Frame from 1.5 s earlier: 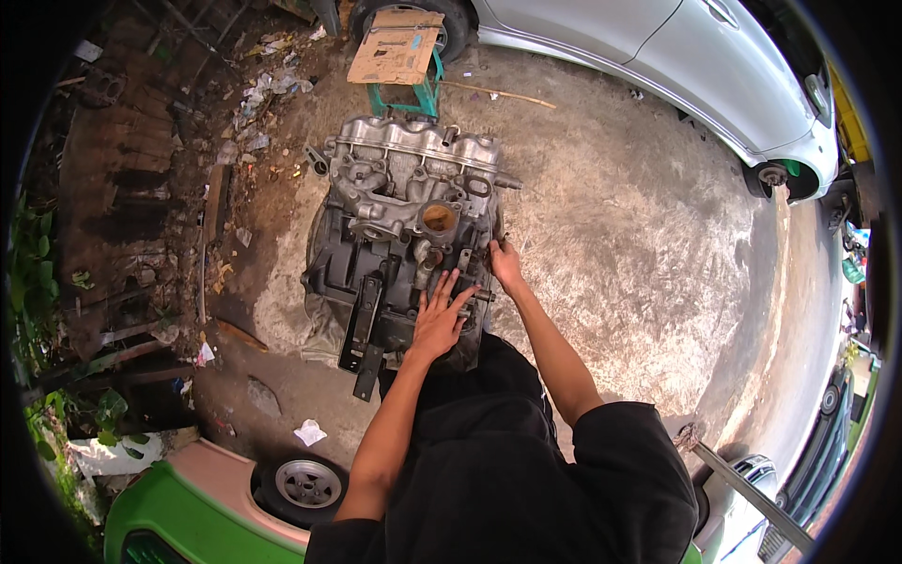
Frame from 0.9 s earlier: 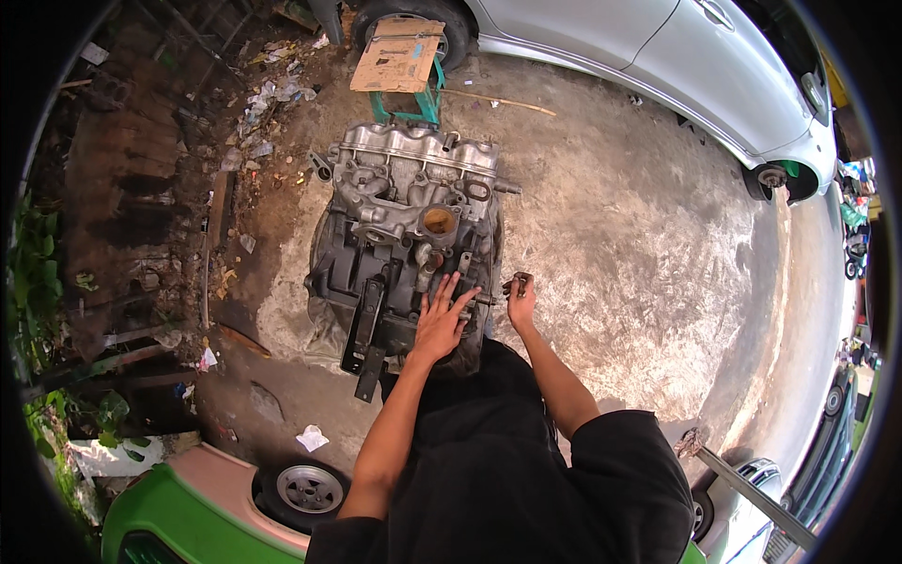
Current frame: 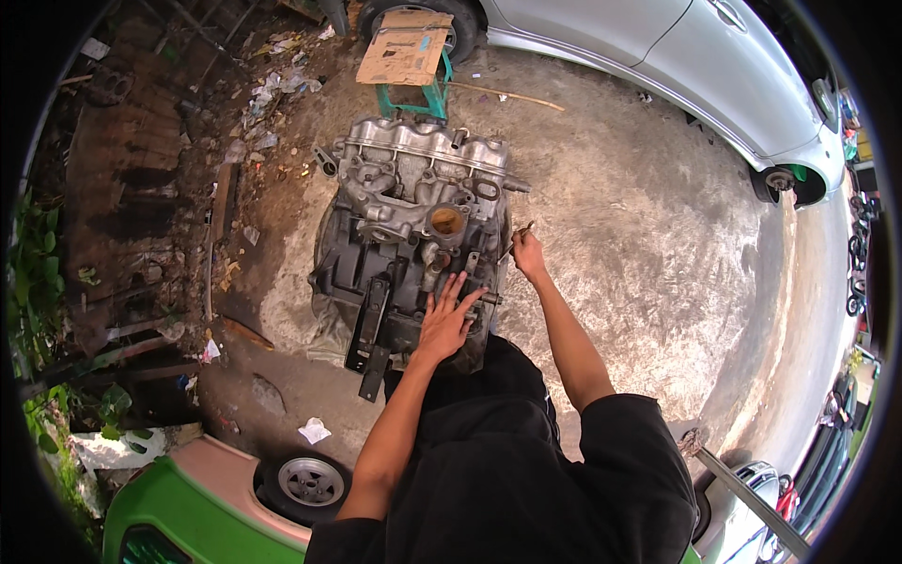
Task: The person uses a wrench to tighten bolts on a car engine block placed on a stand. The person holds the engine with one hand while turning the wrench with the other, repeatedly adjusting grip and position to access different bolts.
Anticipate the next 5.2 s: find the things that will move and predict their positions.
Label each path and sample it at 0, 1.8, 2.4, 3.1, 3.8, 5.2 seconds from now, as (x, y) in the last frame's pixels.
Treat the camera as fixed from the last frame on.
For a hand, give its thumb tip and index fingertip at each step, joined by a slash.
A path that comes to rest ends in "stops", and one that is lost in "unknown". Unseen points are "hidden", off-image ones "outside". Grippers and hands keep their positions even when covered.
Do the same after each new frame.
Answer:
small metal wrench: (520, 235) (521, 260) (507, 246) (506, 244) (504, 237) (509, 244)
left hand: (469, 322)/(483, 289) (470, 320)/(473, 278) (473, 325)/(463, 276) stops
right hand: (514, 233)/(516, 239) (519, 254)/(518, 257) (503, 230)/(508, 243) (498, 233)/(505, 244) (495, 231)/(507, 233) (505, 232)/(511, 247)

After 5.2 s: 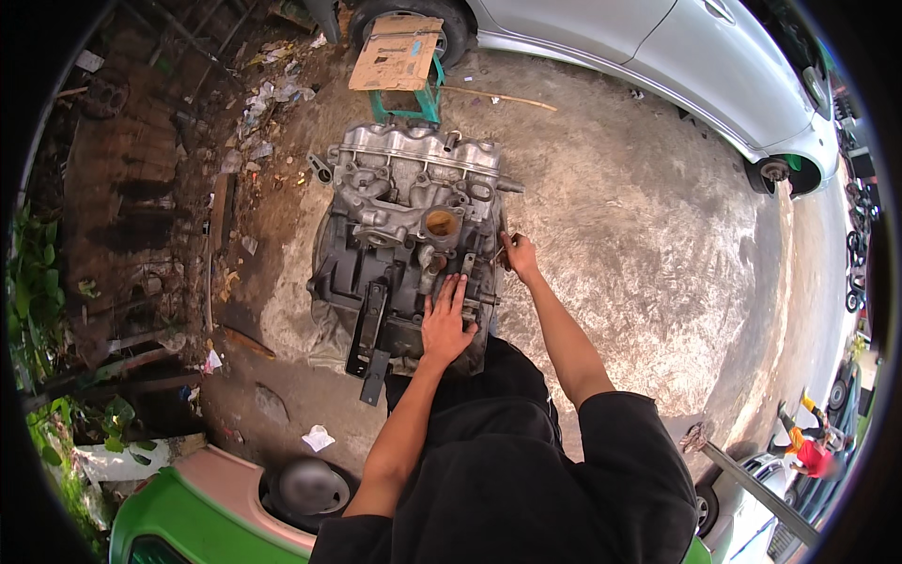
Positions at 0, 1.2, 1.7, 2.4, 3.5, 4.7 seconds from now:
small metal wrench: (506, 245) (505, 273) (525, 257) (504, 241) (502, 271) (516, 267)
right hand: (501, 233)/(507, 248) (497, 276)/(505, 270) (522, 249)/(518, 258) (499, 231)/(500, 242) (497, 266)/(499, 267) (513, 263)/(508, 268)

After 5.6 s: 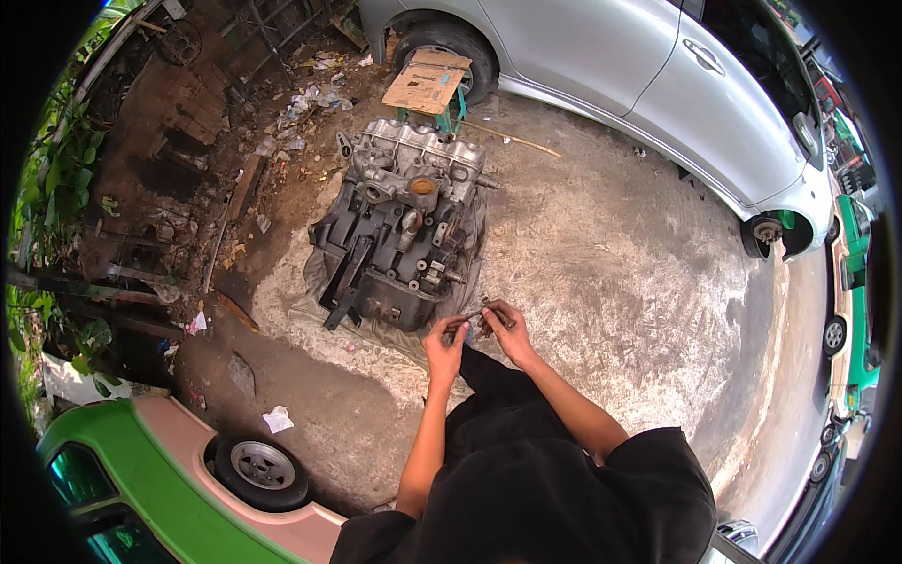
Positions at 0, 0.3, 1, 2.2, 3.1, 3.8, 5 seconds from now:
small metal wrench: (478, 313) (505, 325) (583, 210) (503, 78) (443, 66) (424, 86) (464, 54)
left hand: (467, 325)/(464, 316) (494, 333)/(491, 328) (566, 211)/(561, 209) (498, 82)/(494, 80) (424, 76)/(418, 76) (418, 103)/(412, 104) (441, 65)/(442, 67)
right hand: (486, 311)/(482, 314) (514, 325)/(510, 327) (585, 211)/(584, 215) (500, 77)/(502, 83) (437, 66)/(439, 70) (425, 91)/(425, 92) (463, 46)/(462, 52)

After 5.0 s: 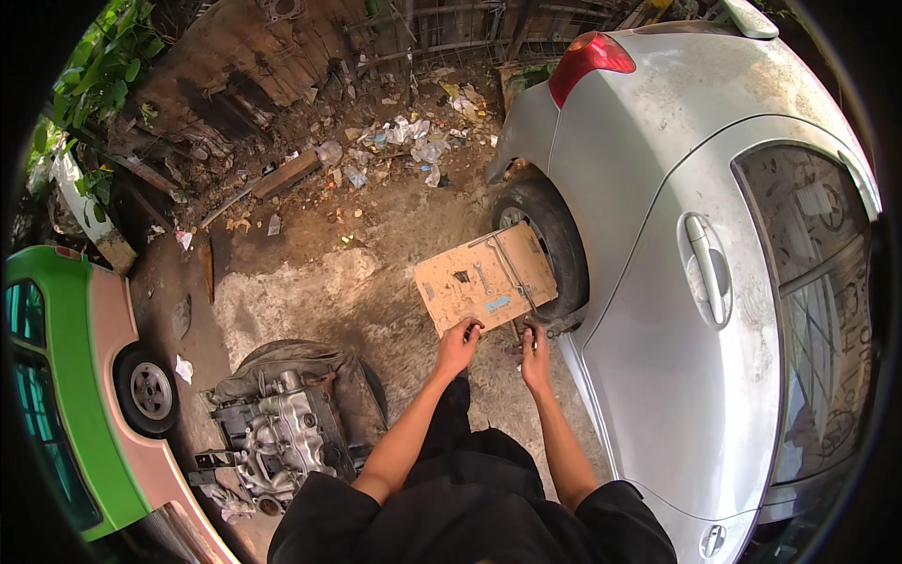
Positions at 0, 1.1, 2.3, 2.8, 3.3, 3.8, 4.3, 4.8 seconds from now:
small metal wrench: (520, 336) (445, 530) outside (313, 534) (302, 530) (317, 523) (331, 492) (322, 494)
left hand: (479, 327)/(481, 326) (379, 512)/(388, 511) (280, 532)/(287, 534) (266, 499)/(273, 502) (274, 496)/(281, 499) (285, 505)/(300, 510) (294, 495)/(309, 493) (292, 495)/(308, 495)
right hand: (527, 329)/(527, 322) (452, 528)/(440, 524) outside/(336, 561) (314, 537)/(313, 529) (288, 527)/(299, 526) (314, 521)/(317, 515) (331, 495)/(335, 490) (317, 496)/(321, 491)

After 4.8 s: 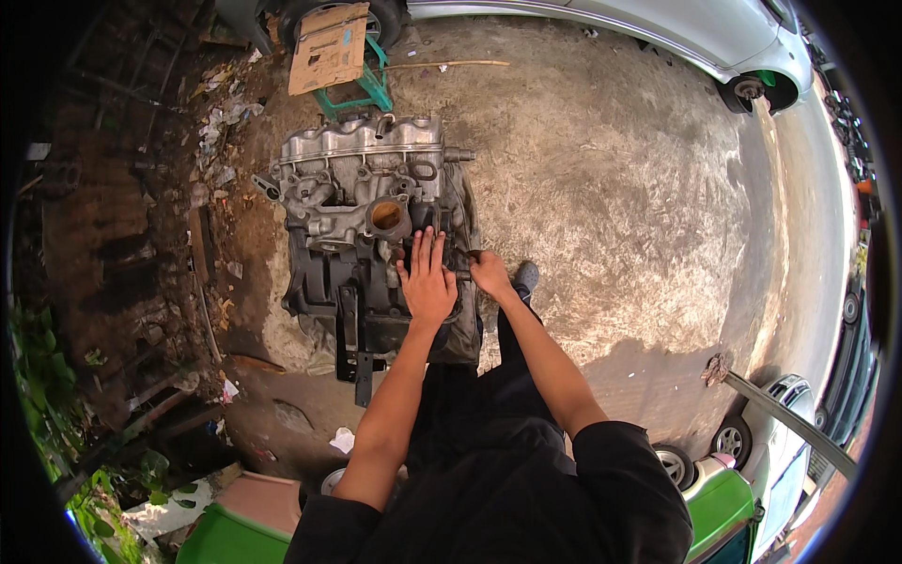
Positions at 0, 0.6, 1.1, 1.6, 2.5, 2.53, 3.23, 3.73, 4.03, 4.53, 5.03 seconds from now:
small metal wrench: (472, 257) (461, 257) (467, 251) (458, 244) hidden hidden hidden hidden hidden hidden (466, 263)
right hand: (472, 261)/(471, 259) (453, 257)/(460, 261) (464, 250)/(464, 255) (453, 242)/(454, 251) (457, 244)/(456, 254) (456, 245)/(456, 255) (452, 268)/(456, 268) (452, 282)/(455, 279) (456, 287)/(458, 280) (459, 287)/(464, 261) (463, 272)/(464, 260)

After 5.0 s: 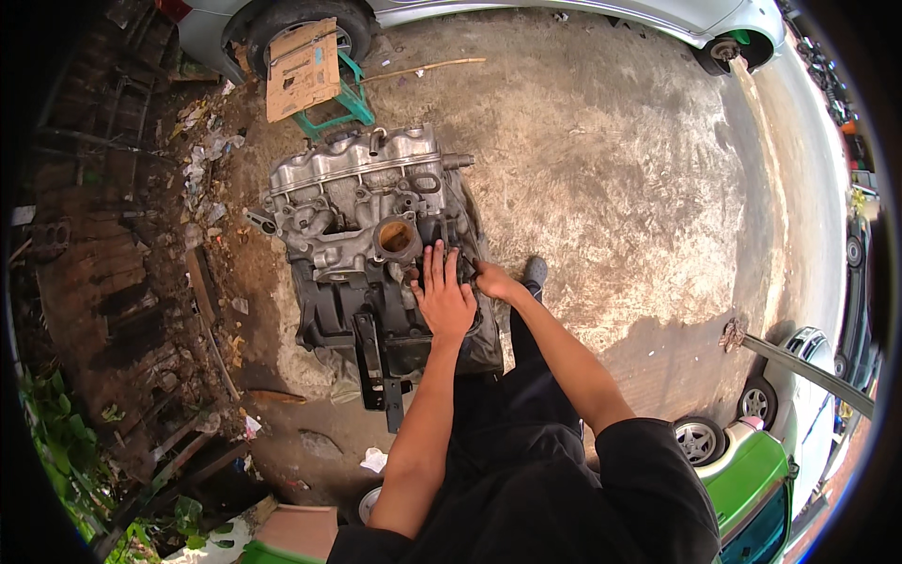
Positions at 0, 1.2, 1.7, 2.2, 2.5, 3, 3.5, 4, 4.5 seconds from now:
small metal wrench: (476, 269) (469, 213) (465, 211) (475, 256) (480, 271) (482, 278) (482, 275) (482, 277) (493, 244)
left hand: (459, 283)/(452, 249) (458, 284)/(454, 251) (457, 284)/(454, 251) (456, 282)/(452, 251) (456, 282)/(449, 249) (457, 285)/(453, 250) (458, 284)/(453, 250) (457, 286)/(449, 252) (439, 303)/(419, 276)
right hand: (475, 279)/(474, 266) (459, 213)/(472, 217) (455, 211)/(468, 213) (463, 260)/(472, 254) (471, 276)/(479, 271) (476, 279)/(479, 271) (478, 279)/(479, 267) (479, 287)/(475, 274) (494, 234)/(498, 239)

